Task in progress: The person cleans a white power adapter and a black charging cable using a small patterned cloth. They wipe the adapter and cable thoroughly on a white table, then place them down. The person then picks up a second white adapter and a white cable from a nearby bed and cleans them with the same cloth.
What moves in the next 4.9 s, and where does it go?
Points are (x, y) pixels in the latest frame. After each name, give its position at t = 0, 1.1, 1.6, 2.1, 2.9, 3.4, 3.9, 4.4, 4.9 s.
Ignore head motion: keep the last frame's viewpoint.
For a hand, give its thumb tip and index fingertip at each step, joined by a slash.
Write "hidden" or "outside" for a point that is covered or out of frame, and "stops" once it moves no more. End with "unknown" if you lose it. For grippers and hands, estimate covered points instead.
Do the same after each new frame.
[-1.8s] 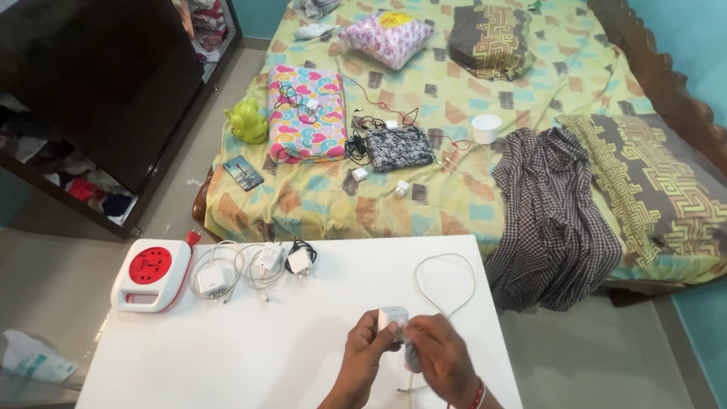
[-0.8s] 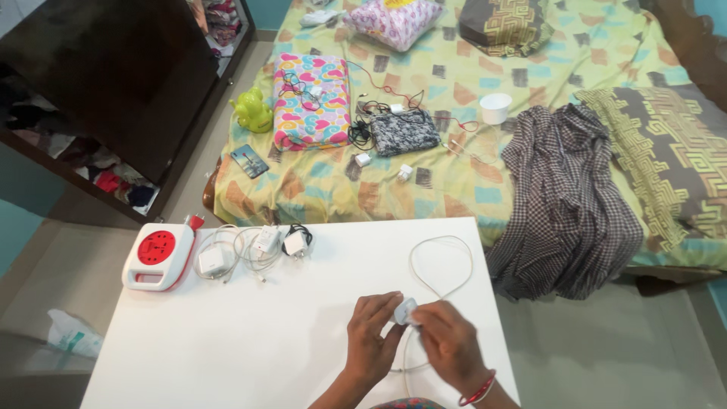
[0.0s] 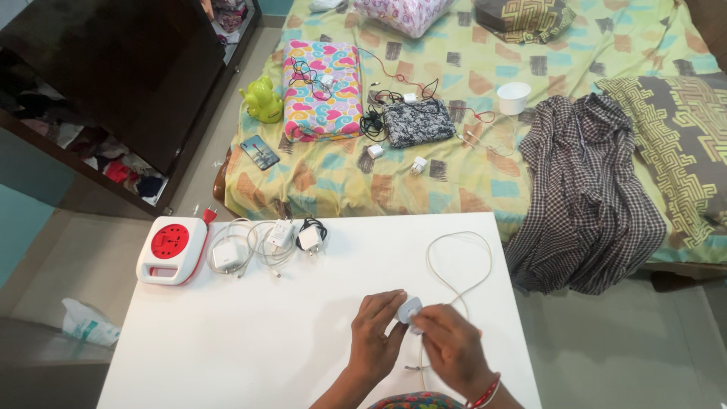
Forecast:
small patterned cloth: (417, 324) (429, 316) (440, 335) (429, 337) (424, 345) (415, 336) (423, 328) (426, 323) (427, 322)
left hand: (404, 323)/(405, 295) (412, 327)/(411, 301) (409, 323)/(404, 300) (396, 305)/(411, 294) (396, 302)/(405, 293) (389, 295)/(425, 309) stops
right hand: (425, 330)/(415, 318) (438, 322)/(426, 307) (445, 321)/(431, 306) (431, 333)/(417, 321) (433, 341)/(417, 334) (424, 339)/(410, 327) (429, 330)/(418, 317) (436, 323)/(422, 309) (436, 326)/(423, 313)

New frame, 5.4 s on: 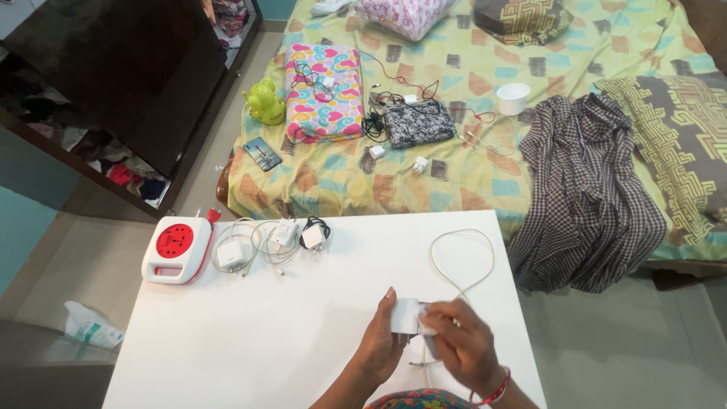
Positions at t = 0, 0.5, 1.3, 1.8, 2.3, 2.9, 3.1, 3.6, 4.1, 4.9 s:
small patterned cloth: (429, 331) (429, 332) (416, 321) (426, 319) (419, 321) (427, 338) (436, 341) (430, 336) (426, 345) (430, 342)
left hand: (390, 290)/(422, 302) (396, 294)/(413, 313) (378, 292)/(411, 317) (378, 298)/(412, 321) (376, 290)/(403, 322) (389, 291)/(405, 316) (387, 292)/(407, 304) (387, 287)/(413, 299) (384, 283)/(409, 294) (390, 282)/(416, 292)

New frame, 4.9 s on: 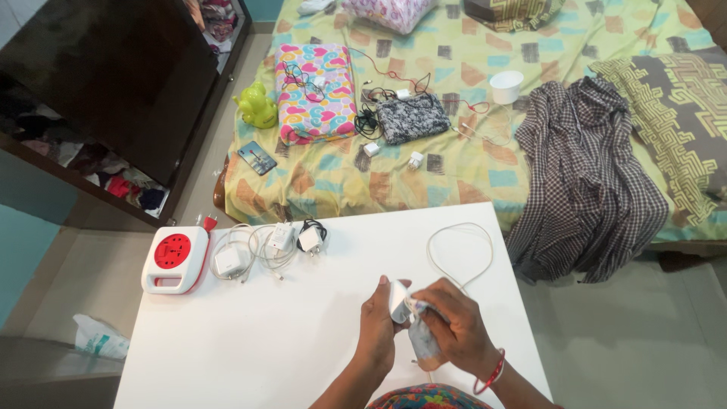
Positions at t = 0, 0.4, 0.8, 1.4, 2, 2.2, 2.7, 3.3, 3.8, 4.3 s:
white power adapter: (399, 302) (399, 298) (412, 300) (414, 300) (425, 297) (429, 302) (429, 305) (429, 305) (429, 310) (429, 314)
small patterned cloth: (424, 337) (421, 340) (448, 324) (454, 335) (449, 326) (459, 328) (455, 323) (458, 324) (469, 339) (465, 327)
left hand: (382, 280)/(409, 288) (373, 278)/(406, 279) (410, 299)/(410, 278) (412, 303)/(416, 289) (427, 314)/(420, 279) (426, 322)/(424, 289) (431, 326)/(427, 289) (429, 326)/(428, 285) (427, 332)/(431, 290) (430, 335)/(433, 294)
right hand: (424, 311)/(415, 297) (420, 311)/(421, 306) (439, 297)/(434, 286) (444, 301)/(440, 294) (450, 293)/(445, 286) (449, 299)/(446, 292) (445, 295)/(440, 290) (466, 314)/(455, 303) (457, 320)/(443, 307) (456, 309)/(458, 294)

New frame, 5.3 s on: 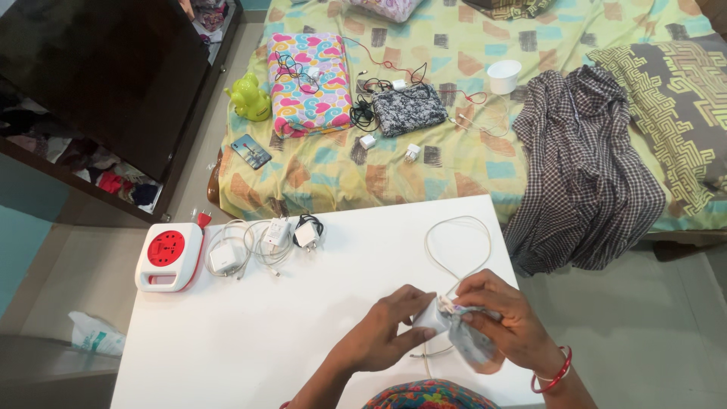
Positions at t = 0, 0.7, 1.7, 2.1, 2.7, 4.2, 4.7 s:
white power adapter: (432, 315) (432, 307) (413, 286) (413, 285) (409, 284) (432, 300) (414, 289)
small patterned cloth: (471, 337) (468, 332) (435, 326) (433, 321) (432, 319) (452, 311) (444, 307)
left hand: (430, 334)/(438, 298) (433, 321)/(438, 297) (405, 277)/(409, 287) (403, 276)/(405, 289) (405, 278)/(407, 283) (439, 322)/(401, 251) (425, 308)/(382, 251)
right hand: (467, 317)/(457, 308) (460, 305)/(459, 297) (431, 302)/(424, 292) (434, 303)/(427, 291) (433, 302)/(431, 288) (457, 292)/(458, 278) (453, 282)/(451, 268)

